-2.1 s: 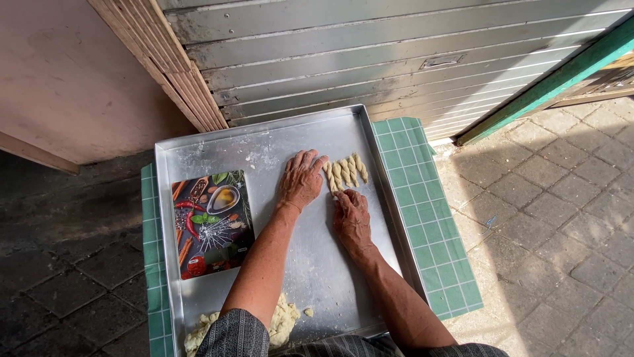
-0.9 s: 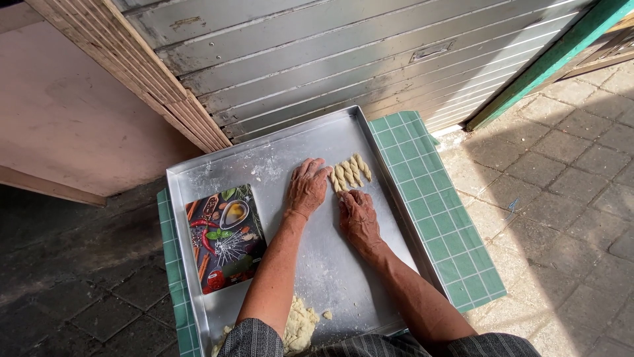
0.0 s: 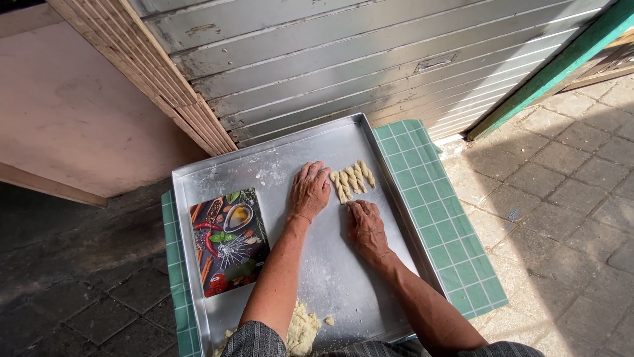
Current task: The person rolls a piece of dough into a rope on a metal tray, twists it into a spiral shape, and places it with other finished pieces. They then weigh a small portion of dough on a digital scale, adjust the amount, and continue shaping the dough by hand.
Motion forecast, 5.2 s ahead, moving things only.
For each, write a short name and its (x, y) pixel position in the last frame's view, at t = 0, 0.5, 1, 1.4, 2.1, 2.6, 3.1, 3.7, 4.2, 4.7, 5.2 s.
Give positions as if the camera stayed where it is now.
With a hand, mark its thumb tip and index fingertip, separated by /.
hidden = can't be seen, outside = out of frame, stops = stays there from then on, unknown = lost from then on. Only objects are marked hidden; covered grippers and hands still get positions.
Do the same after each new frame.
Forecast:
left hand: (326, 181)/(330, 169) (327, 181)/(330, 170) (326, 183)/(335, 172) (326, 183)/(334, 170) (325, 179)/(334, 168) (332, 171)/(343, 168) (330, 169)/(341, 168) (339, 172)/(343, 169) (339, 172)/(340, 170) (339, 172)/(340, 170) (312, 192)/(323, 177)
right hand: (352, 213)/(347, 205) (349, 213)/(346, 204) (347, 211)/(344, 203) (348, 212)/(345, 203) (354, 201)/(352, 195) (350, 196)/(348, 195) (350, 196)/(349, 194) (351, 194)/(350, 194) (350, 196)/(351, 195) (351, 200)/(344, 187) (356, 201)/(354, 191)

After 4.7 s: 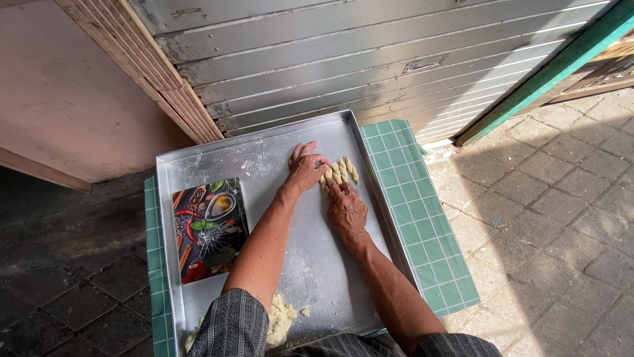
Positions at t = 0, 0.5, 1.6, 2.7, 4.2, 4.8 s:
left hand: (327, 168)/(328, 166) (298, 186)/(310, 172) (309, 192)/(313, 172) (320, 171)/(329, 162) (310, 173)/(321, 166) (317, 170)/(320, 165)
right hand: (336, 195)/(329, 182) (341, 197)/(339, 187) (329, 219)/(332, 202) (346, 201)/(345, 194) (326, 203)/(326, 200) (326, 200)/(327, 198)

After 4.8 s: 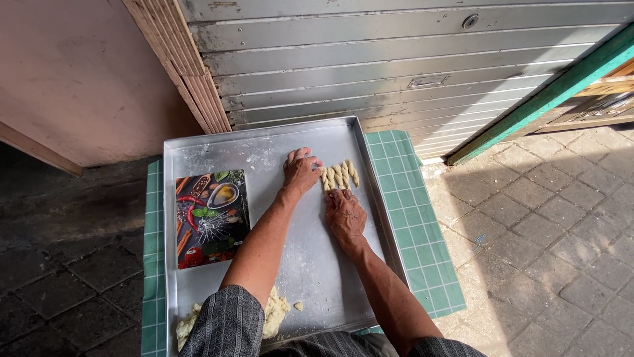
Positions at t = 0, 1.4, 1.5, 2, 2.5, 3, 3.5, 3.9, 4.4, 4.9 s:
left hand: (318, 170)/(322, 166) (321, 185)/(322, 172) (321, 185)/(324, 173) (312, 184)/(321, 164) (306, 194)/(315, 174) (312, 207)/(324, 195) (312, 219)/(321, 205) (311, 217)/(319, 205) (308, 253)/(321, 234) (277, 328)/(274, 296)
right hand: (328, 197)/(328, 196) (330, 197)/(328, 194) (330, 197)/(328, 194) (331, 198)/(329, 196) (330, 201)/(328, 196) (332, 210)/(325, 204) (331, 209)/(327, 202) (338, 206)/(335, 198) (339, 216)/(334, 211) (280, 316)/(278, 295)

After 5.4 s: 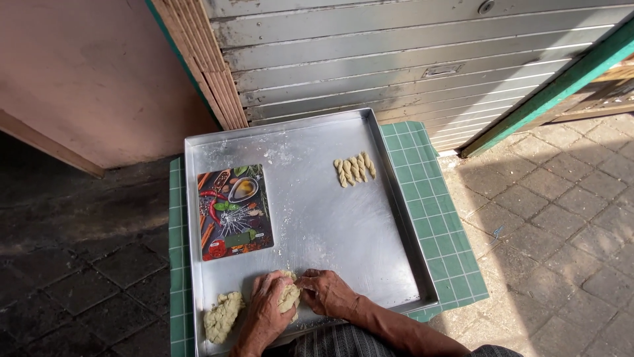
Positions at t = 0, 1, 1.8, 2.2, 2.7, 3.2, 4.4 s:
small portion of dough: hidden (322, 253) (305, 280) (234, 228) (248, 210) stops
left hand: (292, 307)/(291, 281) (323, 278)/(311, 246) (305, 284)/(302, 287) (237, 231)/(235, 225) (221, 204)/(220, 195) (165, 227)/(178, 212) (164, 227)/(178, 212)
right hand: (302, 289)/(291, 288) (324, 252)/(318, 252) (307, 273)/(309, 280) (334, 252)/(336, 255) (326, 253)/(328, 254) (271, 245)/(268, 234) (259, 264)/(257, 234)

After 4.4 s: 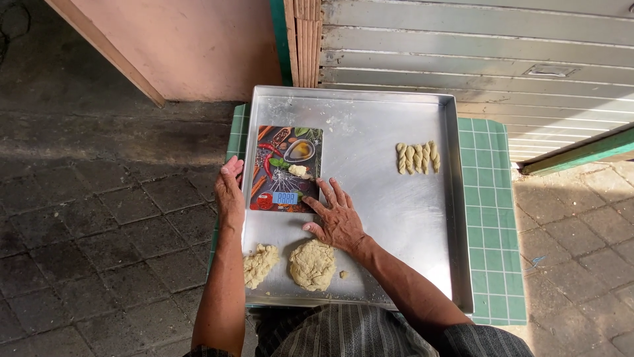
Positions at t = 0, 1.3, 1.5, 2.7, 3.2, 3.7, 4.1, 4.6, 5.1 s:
small portion of dough: (299, 172) (299, 172) (299, 172) (299, 172) (306, 172) (362, 235) (374, 231) (374, 230) (368, 229)
left hand: (223, 168)/(235, 157) (233, 166)/(240, 159) (233, 167)/(242, 160) (233, 166)/(244, 160) (299, 173)/(300, 172) (360, 233)/(361, 232) (372, 235)/(376, 223) (370, 224)/(370, 222) (371, 228)/(370, 224)
right hand: (301, 227)/(304, 197) (347, 245)/(343, 241) (348, 243)/(344, 240) (346, 242)/(347, 243) (350, 237)/(348, 235) (359, 239)/(360, 234) (378, 223)/(376, 222) (371, 231)/(368, 225) (370, 233)/(368, 230)

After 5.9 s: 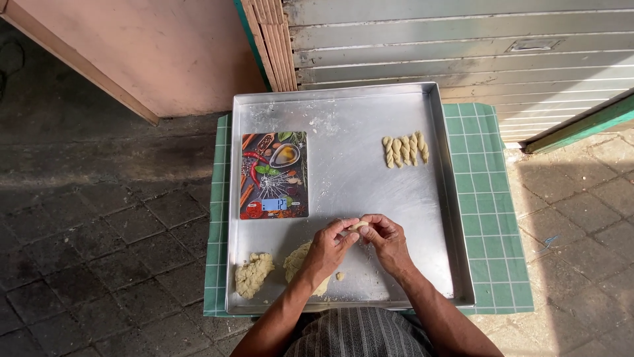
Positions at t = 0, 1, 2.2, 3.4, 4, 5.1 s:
digital kitchen scale with spice print: (274, 175) (274, 175) (274, 172) (275, 178) (272, 176) (275, 189)
small portion of dough: (358, 226) (335, 218) hidden hidden hidden (345, 225)
left hand: (360, 234)/(359, 223) (245, 226)/(261, 217) (203, 242)/(212, 226) (247, 235)/(240, 224) (249, 234)/(238, 220) (347, 254)/(341, 226)
right hand: (359, 227)/(359, 222) (332, 213)/(326, 213) (298, 127)/(294, 131) (316, 155)/(314, 150) (301, 137)/(296, 128) (350, 222)/(348, 227)

